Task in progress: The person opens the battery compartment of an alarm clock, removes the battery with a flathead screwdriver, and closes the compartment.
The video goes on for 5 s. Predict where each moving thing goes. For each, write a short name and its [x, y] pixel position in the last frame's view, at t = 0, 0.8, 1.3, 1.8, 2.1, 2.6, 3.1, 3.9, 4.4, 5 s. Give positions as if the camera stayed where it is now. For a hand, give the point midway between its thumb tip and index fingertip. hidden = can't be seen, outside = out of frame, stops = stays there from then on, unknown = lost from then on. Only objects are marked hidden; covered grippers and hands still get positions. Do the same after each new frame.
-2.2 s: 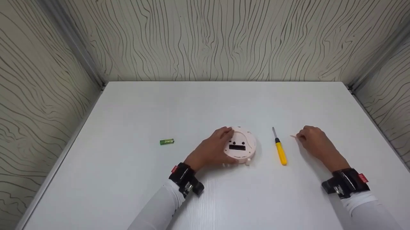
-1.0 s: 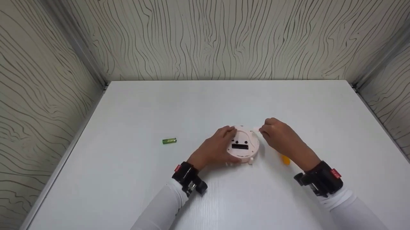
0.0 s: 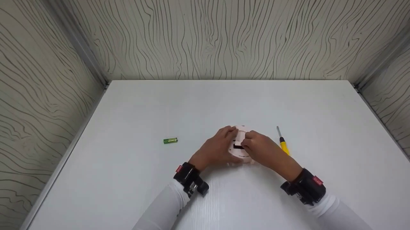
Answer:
small pink battery cover: [240, 138] [239, 147] [240, 146] [240, 146] [241, 146] stops
left hand: [245, 150] [245, 150] [245, 150] [245, 150] [245, 150] [246, 150] [246, 150] [246, 150] [246, 150] [254, 146]
right hand: [247, 152] [246, 155] [245, 155] [245, 153] [245, 152] [245, 153] [246, 149] [251, 149] [252, 148] [254, 145]

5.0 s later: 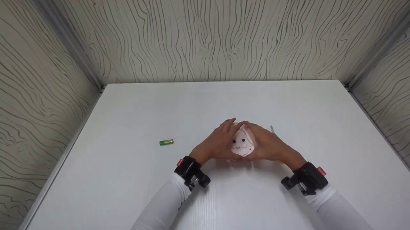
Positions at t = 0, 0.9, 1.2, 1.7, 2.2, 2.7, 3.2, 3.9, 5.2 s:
small pink battery cover: [238, 145] [236, 142] [234, 140] [233, 138] [236, 140] hidden hidden hidden hidden
left hand: [248, 145] [246, 143] [244, 140] [244, 138] [246, 139] [244, 139] [239, 138] [236, 139] [236, 146]

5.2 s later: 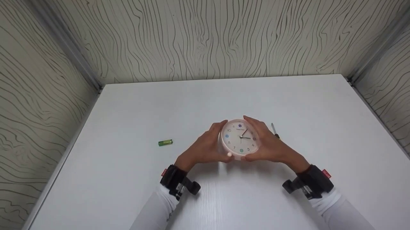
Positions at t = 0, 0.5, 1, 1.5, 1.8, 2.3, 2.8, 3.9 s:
pink alarm clock: [240, 138] [239, 141] [238, 143] stops
left hand: [236, 145] [236, 148] [233, 151] [233, 153] [234, 152] stops
right hand: [247, 143] [246, 145] [244, 147] [243, 151] stops

